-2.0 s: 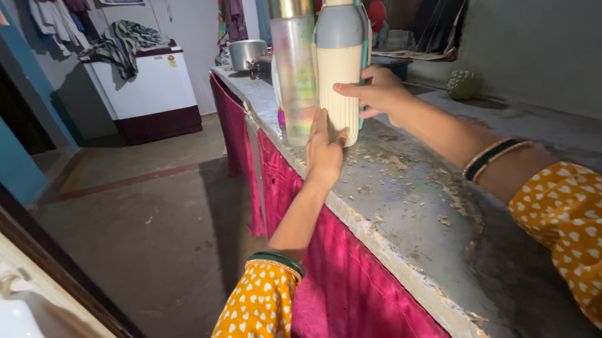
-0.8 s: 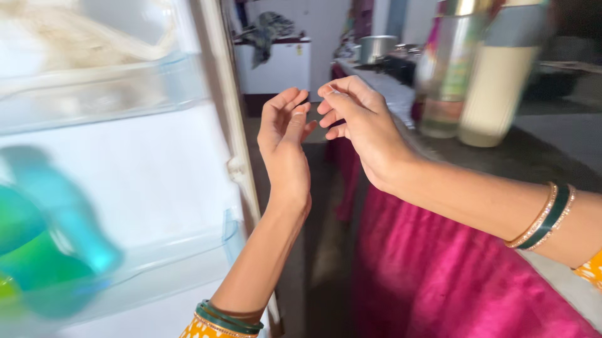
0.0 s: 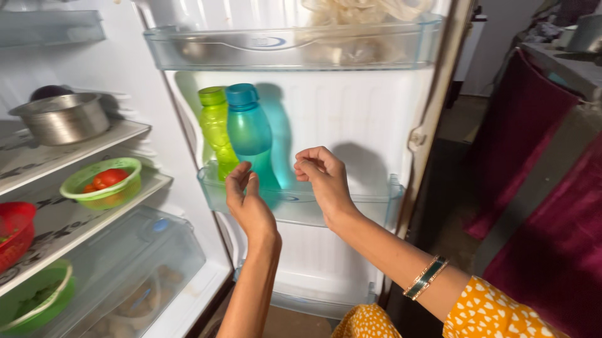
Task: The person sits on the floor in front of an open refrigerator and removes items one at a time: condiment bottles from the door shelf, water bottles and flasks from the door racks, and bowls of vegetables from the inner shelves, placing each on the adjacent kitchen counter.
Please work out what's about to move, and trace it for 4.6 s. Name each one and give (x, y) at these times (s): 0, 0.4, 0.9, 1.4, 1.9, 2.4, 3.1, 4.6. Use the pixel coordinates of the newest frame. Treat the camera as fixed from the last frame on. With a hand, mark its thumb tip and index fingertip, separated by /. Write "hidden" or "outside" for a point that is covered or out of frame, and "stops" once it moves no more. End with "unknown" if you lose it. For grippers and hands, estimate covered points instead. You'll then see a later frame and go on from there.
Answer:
teal plastic water bottle: (251, 143) (251, 143) (252, 143) (259, 144) (324, 106) outside outside outside
left hand: (253, 176)/(248, 162) (246, 177)/(233, 162) (253, 180)/(240, 166) (254, 174)/(246, 161) (302, 153)/(295, 136) (530, 110)/(510, 71) outside outside
right hand: (301, 159)/(297, 160) (266, 172)/(278, 151) (258, 183)/(265, 157) (272, 177)/(273, 148) (317, 170)/(337, 125) (533, 122)/(589, 80) outside outside

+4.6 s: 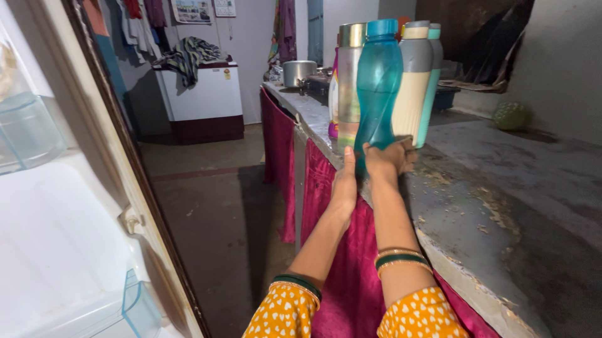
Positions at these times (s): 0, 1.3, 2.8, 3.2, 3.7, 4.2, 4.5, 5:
teal plastic water bottle: (378, 94) (393, 78) (396, 87) stops
left hand: (347, 150)/(362, 160) (395, 150)/(341, 124) (389, 144)/(349, 125) (348, 125)/(329, 118) (246, 135)/(241, 124) (21, 208)/(24, 189) outside outside
right hand: (365, 148)/(414, 141) (396, 145)/(426, 115) (414, 122)/(447, 116) (393, 90)/(417, 73) (270, 120)/(267, 111) (64, 171)/(62, 172) outside outside

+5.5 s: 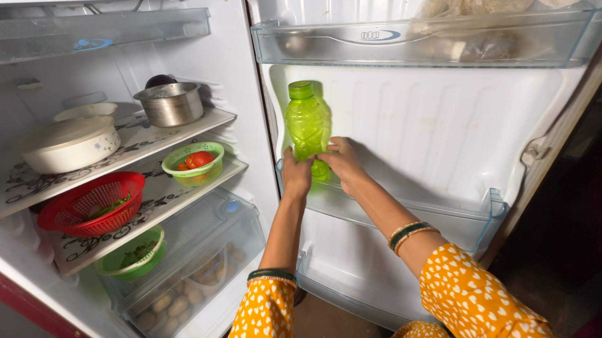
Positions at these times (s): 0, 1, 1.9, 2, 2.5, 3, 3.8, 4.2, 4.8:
lime green plastic water bottle: (308, 130) (304, 138) outside outside hidden outside outside outside outside
left hand: (311, 156)/(289, 145) (310, 166)/(295, 147) outside outside outside outside outside outside outside
right hand: (318, 154)/(331, 139) (316, 168)/(320, 133) outside outside unknown

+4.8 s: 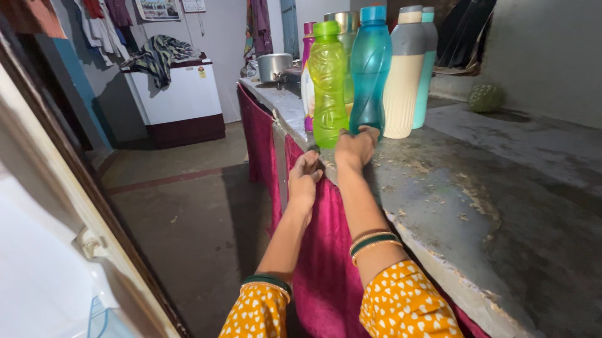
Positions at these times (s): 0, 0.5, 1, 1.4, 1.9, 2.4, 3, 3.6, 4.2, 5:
left hand: (317, 171)/(316, 150) (284, 157)/(286, 146) (126, 210)/(141, 195) outside unknown
right hand: (345, 129)/(364, 128) (349, 131)/(343, 130) (222, 172)/(208, 177) (5, 289)/outside outside unknown

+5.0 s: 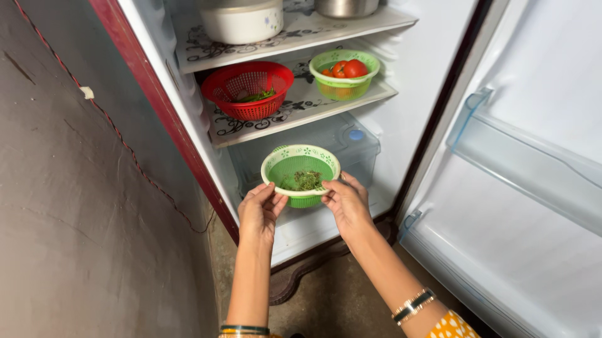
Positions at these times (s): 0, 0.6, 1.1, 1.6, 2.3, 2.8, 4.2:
green basket of herbs: (301, 177) (366, 190) outside hidden hidden hidden hidden
left hand: (270, 185)/(271, 184) (324, 211)/(324, 207) (591, 276)/(580, 265) unknown
right hand: (324, 182)/(332, 169) (421, 215)/(421, 196) outside unknown

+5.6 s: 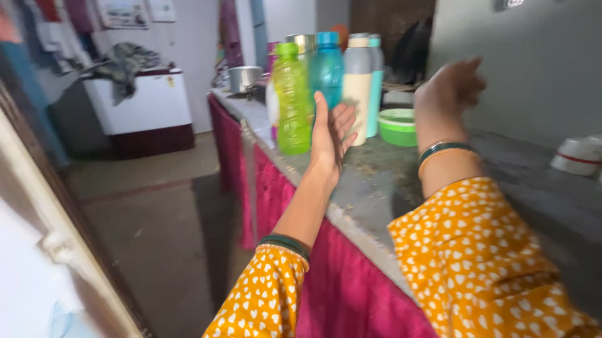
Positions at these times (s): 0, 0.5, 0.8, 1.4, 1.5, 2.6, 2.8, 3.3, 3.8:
left hand: (318, 97)/(345, 105) (197, 86)/(208, 77) (20, 131)/(49, 116) unknown
right hand: (477, 57)/(467, 76) (351, 49)/(334, 39) (226, 101)/(203, 96) outside outside unknown

